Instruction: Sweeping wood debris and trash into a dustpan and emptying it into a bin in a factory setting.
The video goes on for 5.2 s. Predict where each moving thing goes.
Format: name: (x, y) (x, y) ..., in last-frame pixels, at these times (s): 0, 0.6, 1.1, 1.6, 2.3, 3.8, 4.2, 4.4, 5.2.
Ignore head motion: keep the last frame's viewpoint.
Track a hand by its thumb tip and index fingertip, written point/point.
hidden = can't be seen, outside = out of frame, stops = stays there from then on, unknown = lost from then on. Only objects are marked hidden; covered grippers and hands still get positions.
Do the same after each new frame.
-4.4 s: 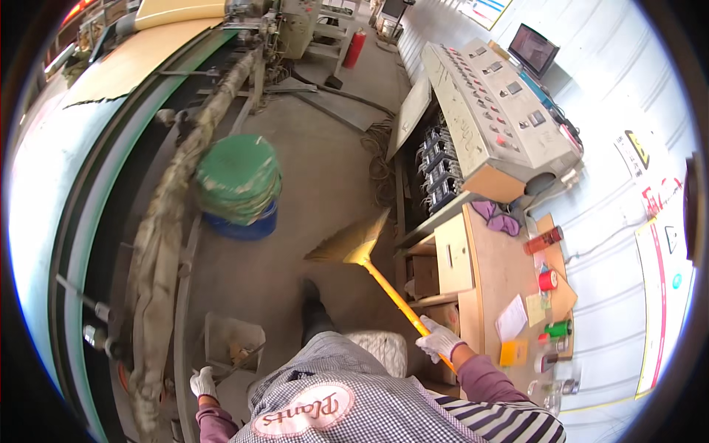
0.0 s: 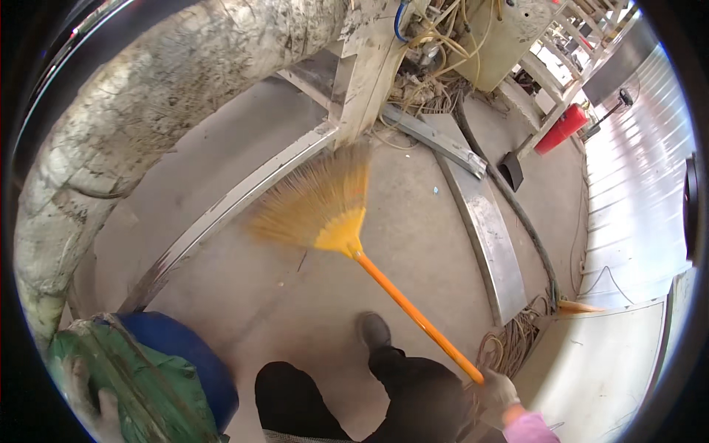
straw broom with orange handle: (360, 257) (430, 267) (272, 183) (293, 145) (279, 86) (263, 59) (212, 97) (214, 94) (222, 87)
right hand: (474, 384)/(480, 379) (505, 431)/(511, 427) (428, 369)/(443, 352) (287, 127)/(291, 133) (271, 92)/(280, 101) (210, 126)/(216, 125) (222, 110)/(221, 111) (216, 84)/(215, 85) (226, 97)/(227, 96)

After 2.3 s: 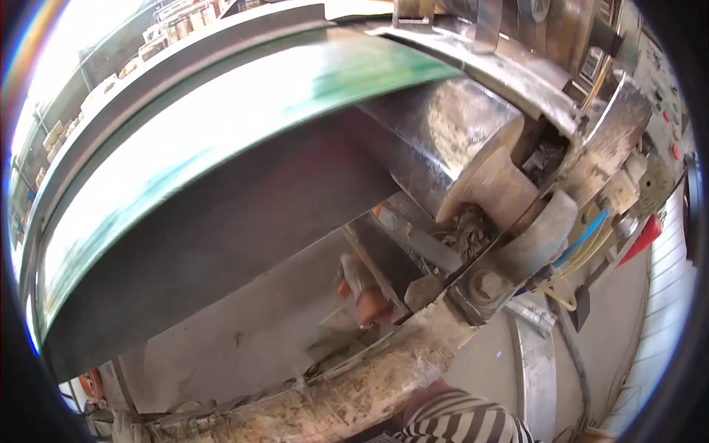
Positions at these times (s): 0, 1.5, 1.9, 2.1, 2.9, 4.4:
straw broom with orange handle: (345, 286) (322, 252) (265, 270) (267, 263) (277, 239) hidden
left hand: outside/(141, 428) outside/(138, 433) outside/(141, 434) outside/(148, 438) outside/(127, 424) outside/(142, 439)
right hand: (334, 298)/(345, 308) (266, 341)/(273, 338) (279, 289)/(278, 290) (269, 244)/(268, 243) (283, 256)/(285, 248) (316, 199)/(314, 205)

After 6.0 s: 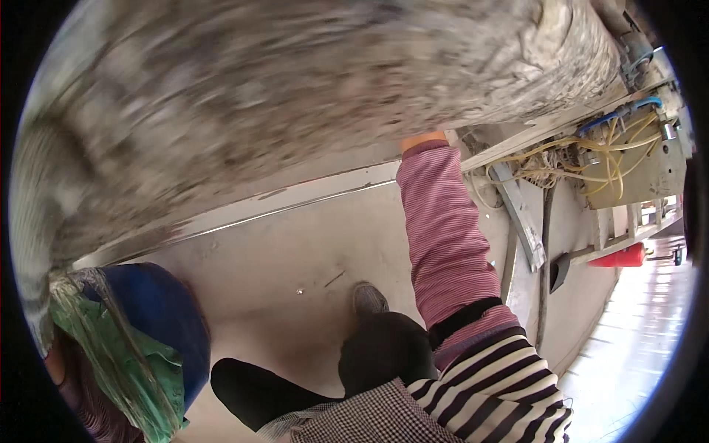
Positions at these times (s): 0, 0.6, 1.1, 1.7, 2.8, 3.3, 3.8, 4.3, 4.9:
straw broom with orange handle: hidden (473, 294) (316, 167) (514, 258) (357, 442) (541, 385) (556, 398) (536, 330) outside
right hand: (420, 51)/(413, 60) (448, 417)/(452, 440) (338, 250)/(343, 253) outside outside outside outside (489, 407)/(482, 398) outside

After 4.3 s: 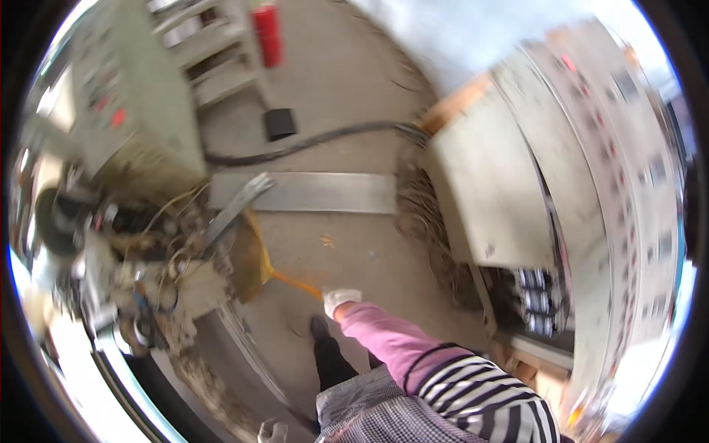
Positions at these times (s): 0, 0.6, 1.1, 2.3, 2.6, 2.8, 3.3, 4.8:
straw broom with orange handle: (277, 276) (396, 328) (427, 342) (427, 302) (379, 169) (355, 119) (358, 124) (357, 73)
folded black sheet: (280, 123) (280, 123) (280, 123) (280, 123) (280, 123) (280, 123) (280, 123) (254, 69)
left hand: (282, 425)/(283, 422) (226, 369)/(226, 367) (258, 365)/(258, 364) (264, 298)/(257, 292) (235, 224)/(226, 224) (229, 186)/(218, 190) (262, 139)/(249, 152) (238, 77)/(229, 80)
right hand: (327, 298)/(327, 293) (412, 389)/(416, 382) (426, 403)/(428, 394) (438, 399)/(440, 384) (414, 283)/(425, 269) (391, 202)/(404, 193) (376, 168)/(376, 173) (362, 129)/(369, 134)

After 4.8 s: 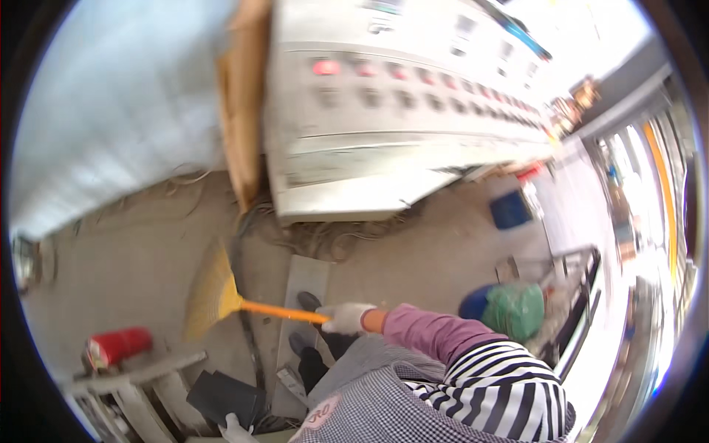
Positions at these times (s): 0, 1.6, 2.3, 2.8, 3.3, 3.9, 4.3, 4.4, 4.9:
straw broom with orange handle: (246, 305) (525, 240) (532, 205) (512, 188) (510, 215) (515, 228) (509, 230) (518, 236) (550, 249)
folded black sheet: (225, 399) (471, 283) (500, 296) (490, 284) (490, 273) (466, 345) (495, 288) (501, 285) (512, 245)
left hand: (232, 412)/(224, 414) (482, 285)/(472, 283) (499, 306)/(492, 309) (490, 295)/(480, 296) (492, 280)/(480, 282) (462, 361)/(455, 360) (502, 291)/(488, 296) (508, 289)/(497, 294) (522, 245)/(514, 242)
right hand: (329, 326)/(320, 311) (541, 257)/(536, 256) (552, 208)/(546, 209) (526, 198)/(521, 198) (534, 233)/(527, 231) (543, 248)/(536, 246) (527, 247)/(522, 247) (533, 251)/(529, 251) (562, 256)/(558, 258)

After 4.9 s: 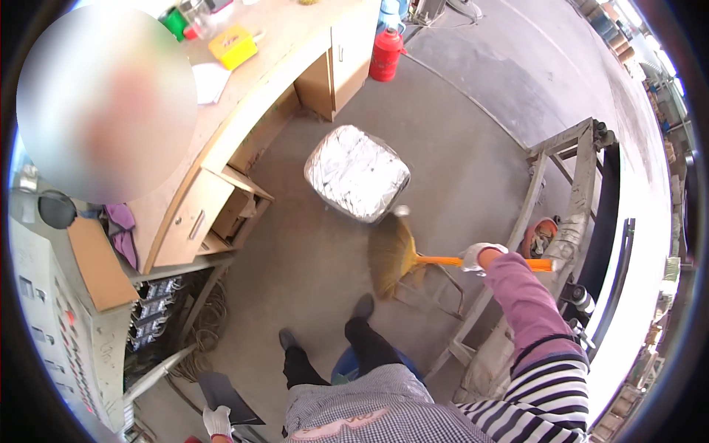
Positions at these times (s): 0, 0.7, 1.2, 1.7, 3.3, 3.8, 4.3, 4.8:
straw broom with orange handle: (424, 260) (484, 203) (490, 196) (511, 111) (471, 6) (504, 13) (534, 22) (560, 32)
folded black sheet: (227, 399) (212, 290) (231, 252) (345, 74) (487, 19) (508, 6) (538, 18) (551, 26)
left hand: (224, 410)/(219, 402) (215, 309)/(213, 303) (232, 278)/(226, 276) (356, 88)/(326, 85) (487, 16)/(477, 16) (523, 11)/(520, 12) (559, 30)/(557, 28) (559, 30)/(559, 33)
right hand: (465, 265)/(463, 259) (515, 267)/(519, 256) (507, 255)/(504, 254) (525, 141)/(524, 150) outside outside outside (523, 1)/(525, 2)

